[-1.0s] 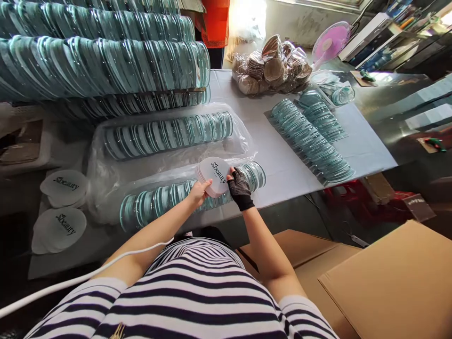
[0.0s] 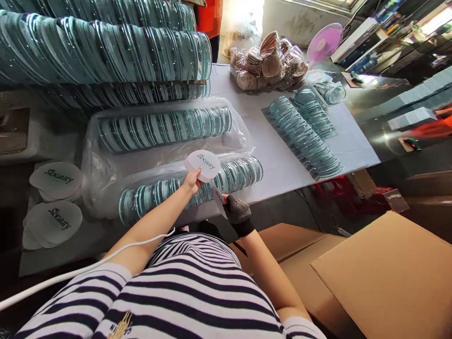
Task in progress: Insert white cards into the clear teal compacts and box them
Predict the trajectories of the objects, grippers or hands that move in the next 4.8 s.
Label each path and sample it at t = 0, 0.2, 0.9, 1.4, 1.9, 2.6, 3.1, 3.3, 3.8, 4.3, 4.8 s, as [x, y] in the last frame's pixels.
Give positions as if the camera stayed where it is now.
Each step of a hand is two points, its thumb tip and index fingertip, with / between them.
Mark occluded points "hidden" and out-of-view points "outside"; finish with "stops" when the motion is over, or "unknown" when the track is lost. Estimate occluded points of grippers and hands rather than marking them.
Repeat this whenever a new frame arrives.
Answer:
stack of white printed cards: [203, 165] [203, 164] [204, 166] [202, 170] [189, 164] [189, 166] [189, 167] [182, 172] [177, 168] stops
white printed card: [220, 202] [215, 189] hidden hidden hidden hidden hidden hidden hidden hidden hidden
white printed card: hidden hidden hidden [205, 167] [213, 193] [201, 191] hidden hidden hidden hidden hidden
white printed card: hidden hidden hidden hidden hidden hidden [192, 164] [193, 168] [201, 208] [189, 199] hidden
left hand: [201, 168]/[200, 164] [202, 167]/[200, 163] [202, 168]/[202, 164] [202, 172]/[202, 168] [187, 168]/[186, 164] [186, 169]/[186, 167] [187, 170]/[186, 167] [189, 174]/[188, 171] [176, 171]/[174, 166] [179, 172]/[178, 167] [175, 172]/[173, 167]
right hand: [223, 197]/[221, 194] [220, 191]/[219, 189] [213, 193]/[210, 194] [220, 169]/[222, 163] [219, 204]/[218, 194] [204, 196]/[206, 197] [207, 179]/[207, 179] [204, 174]/[208, 163] [209, 215]/[209, 210] [195, 204]/[197, 203] [185, 205]/[184, 205]

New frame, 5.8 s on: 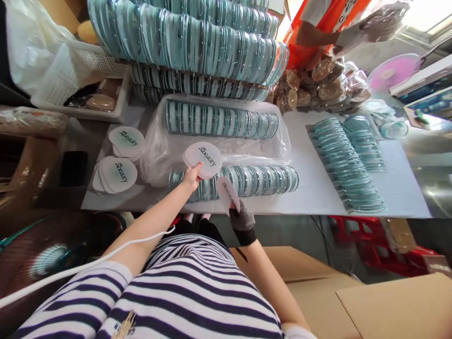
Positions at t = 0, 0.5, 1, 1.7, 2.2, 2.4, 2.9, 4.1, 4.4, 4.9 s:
stack of white printed cards: [203, 160] [203, 161] [203, 163] [204, 163] [193, 164] [191, 166] [187, 161] stops
white printed card: [228, 194] [209, 188] hidden hidden hidden hidden hidden hidden hidden hidden
white printed card: hidden hidden hidden [205, 161] [204, 164] [207, 164] [196, 192] hidden hidden hidden
left hand: [204, 164]/[202, 160] [199, 164]/[199, 160] [199, 165]/[199, 162] [201, 165]/[201, 160] [200, 169]/[200, 166] [196, 168]/[196, 166] [184, 163]/[183, 159] [182, 163]/[181, 159] [183, 164]/[182, 161] [188, 166]/[187, 163]
right hand: [233, 198]/[235, 194] [208, 193]/[212, 193] [212, 192]/[212, 192] [204, 187]/[205, 187] [208, 176]/[214, 163] [212, 176]/[212, 172] [196, 205]/[198, 198] [191, 196]/[191, 196] [195, 196]/[193, 197] [204, 173]/[210, 164]

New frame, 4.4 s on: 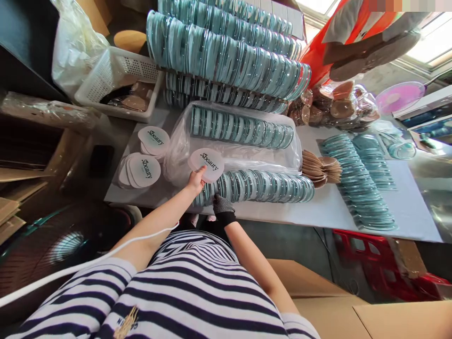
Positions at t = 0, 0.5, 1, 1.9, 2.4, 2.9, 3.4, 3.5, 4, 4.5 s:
stack of white printed cards: [207, 165] [208, 165] [203, 161] [198, 163] [198, 164] [149, 166] [138, 172] stops
white printed card: hidden [213, 164] [220, 176] hidden hidden hidden hidden hidden hidden hidden
row of clear teal compacts: [253, 186] [253, 186] [253, 186] [253, 186] [253, 186] [253, 186] [253, 186] [263, 184] [274, 187] [267, 187]
left hand: [206, 166]/[204, 162] [211, 168]/[209, 165] [205, 164]/[203, 163] [196, 162]/[195, 160] [195, 164]/[194, 162] [151, 167]/[141, 162] [181, 181]/[177, 166] [197, 186]/[195, 172] [209, 188]/[210, 177] [205, 181]/[189, 173]
right hand: [213, 197]/[211, 199] [227, 176]/[230, 168] [224, 190]/[225, 186] [203, 206]/[201, 204] [203, 189]/[194, 198] [195, 196]/[199, 203] [197, 195]/[196, 203] [197, 196]/[200, 202] [261, 194]/[257, 197] [311, 181]/[308, 180]

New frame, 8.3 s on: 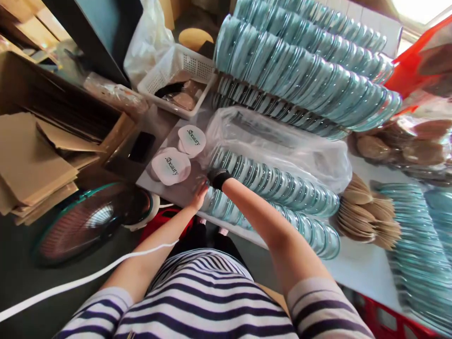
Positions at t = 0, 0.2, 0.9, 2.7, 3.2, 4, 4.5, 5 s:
left hand: [206, 186]/[208, 179] [207, 185]/[208, 178] [206, 185]/[208, 176] [218, 200]/[222, 191] [218, 200]/[222, 191] [232, 210]/[237, 198] stops
right hand: [210, 183]/[209, 180] [209, 185]/[209, 184] [201, 220]/[203, 217] unknown

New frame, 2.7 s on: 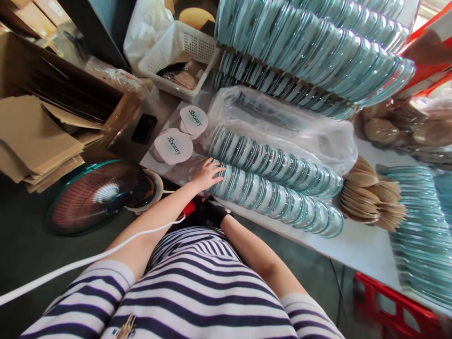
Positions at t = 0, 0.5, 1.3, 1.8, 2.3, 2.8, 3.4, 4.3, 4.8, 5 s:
left hand: [221, 178]/[225, 169] [221, 178]/[225, 169] [235, 187]/[240, 176] [234, 186]/[239, 175] [234, 186]/[238, 175] [247, 196]/[253, 182] [247, 195]/[254, 181] [258, 202]/[265, 187] [260, 203]/[267, 186] [271, 209]/[278, 191]

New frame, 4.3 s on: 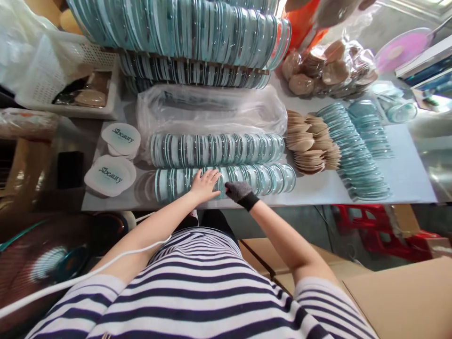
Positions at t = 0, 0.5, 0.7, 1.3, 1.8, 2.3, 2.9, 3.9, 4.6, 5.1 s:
left hand: [219, 191]/[221, 174] [221, 191]/[222, 173] [233, 192]/[233, 173] [233, 191]/[234, 174] [247, 189]/[245, 171] [248, 188]/[246, 172] [256, 190]/[254, 170] [259, 189]/[258, 172] [268, 190]/[270, 173] [268, 190]/[269, 172]
right hand: [226, 189]/[226, 188] [232, 194]/[231, 191] [238, 171]/[238, 171] [238, 199]/[237, 198] [253, 172]/[251, 170] [251, 180]/[249, 179] [264, 180]/[261, 179] [258, 203]/[255, 202] [272, 175]/[270, 175] [272, 198]/[269, 197]

